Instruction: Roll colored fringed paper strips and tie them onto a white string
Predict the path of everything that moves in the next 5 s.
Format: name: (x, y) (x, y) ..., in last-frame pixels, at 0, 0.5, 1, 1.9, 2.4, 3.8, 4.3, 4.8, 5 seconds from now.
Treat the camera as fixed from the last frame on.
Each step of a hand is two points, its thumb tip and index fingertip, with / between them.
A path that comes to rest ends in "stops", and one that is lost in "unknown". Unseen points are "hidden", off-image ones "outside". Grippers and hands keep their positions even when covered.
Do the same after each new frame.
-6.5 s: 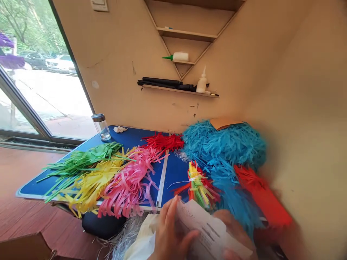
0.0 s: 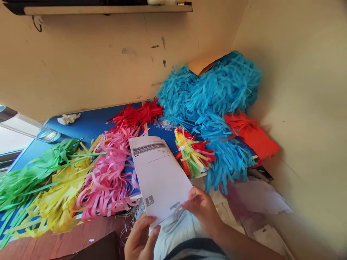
white printed garland packaging card: (159, 179) (160, 175) (158, 181) (192, 167) (183, 228) (190, 209) (189, 212) (197, 207) (204, 220)
left hand: (157, 226)/(153, 222) (167, 223)/(166, 224) (170, 226)/(155, 219) (175, 223)/(181, 230) (172, 219)/(171, 234) (152, 202)/(165, 196) unknown
right hand: (182, 206)/(192, 204) (181, 199)/(191, 191) (180, 198)/(190, 190) (195, 208)/(187, 205) unknown

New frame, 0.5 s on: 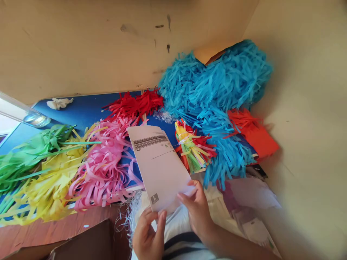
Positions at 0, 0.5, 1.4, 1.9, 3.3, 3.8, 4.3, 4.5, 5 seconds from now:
white printed garland packaging card: (158, 168) (156, 174) (194, 162) (185, 227) (190, 205) (190, 208) (199, 204) (206, 218) (211, 208)
left hand: (163, 216)/(162, 217) (166, 219)/(152, 212) (174, 218)/(179, 225) (173, 217)/(171, 232) (151, 197)/(164, 190) unknown
right hand: (179, 193)/(188, 185) (177, 192)/(188, 184) (194, 204)/(185, 200) unknown

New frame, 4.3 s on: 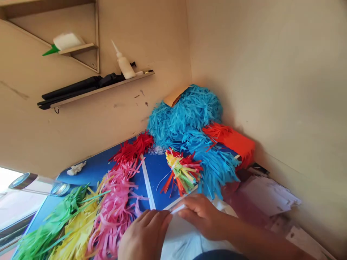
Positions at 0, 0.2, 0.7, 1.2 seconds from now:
white printed garland packaging card: (178, 211) (186, 221) (190, 213) (186, 214)
left hand: (169, 219)/(171, 218) (173, 213)/(173, 216) (181, 205)/(179, 208) (164, 210)/(166, 216)
right hand: (178, 212)/(177, 223) (190, 206)/(184, 215) (194, 196)/(194, 213) (195, 185)/(189, 192)

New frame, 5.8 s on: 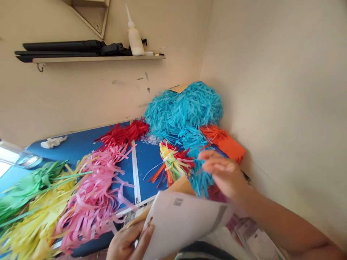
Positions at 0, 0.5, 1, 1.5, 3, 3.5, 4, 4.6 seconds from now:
white printed garland packaging card: (182, 222) (176, 202) (180, 201) (181, 201) hidden (157, 232) (140, 181) (135, 173)
brown cardboard sheet: (168, 202) (163, 198) (167, 196) (167, 196) (205, 138) (205, 142) stops
left hand: (153, 223)/(156, 217) (155, 219)/(158, 217) (160, 219)/(161, 215) (162, 222)/(162, 218) unknown
right hand: (206, 173)/(204, 176) (165, 217)/(167, 215) (167, 211)/(167, 213) (167, 212)/(167, 213) (224, 132)/(232, 132) unknown

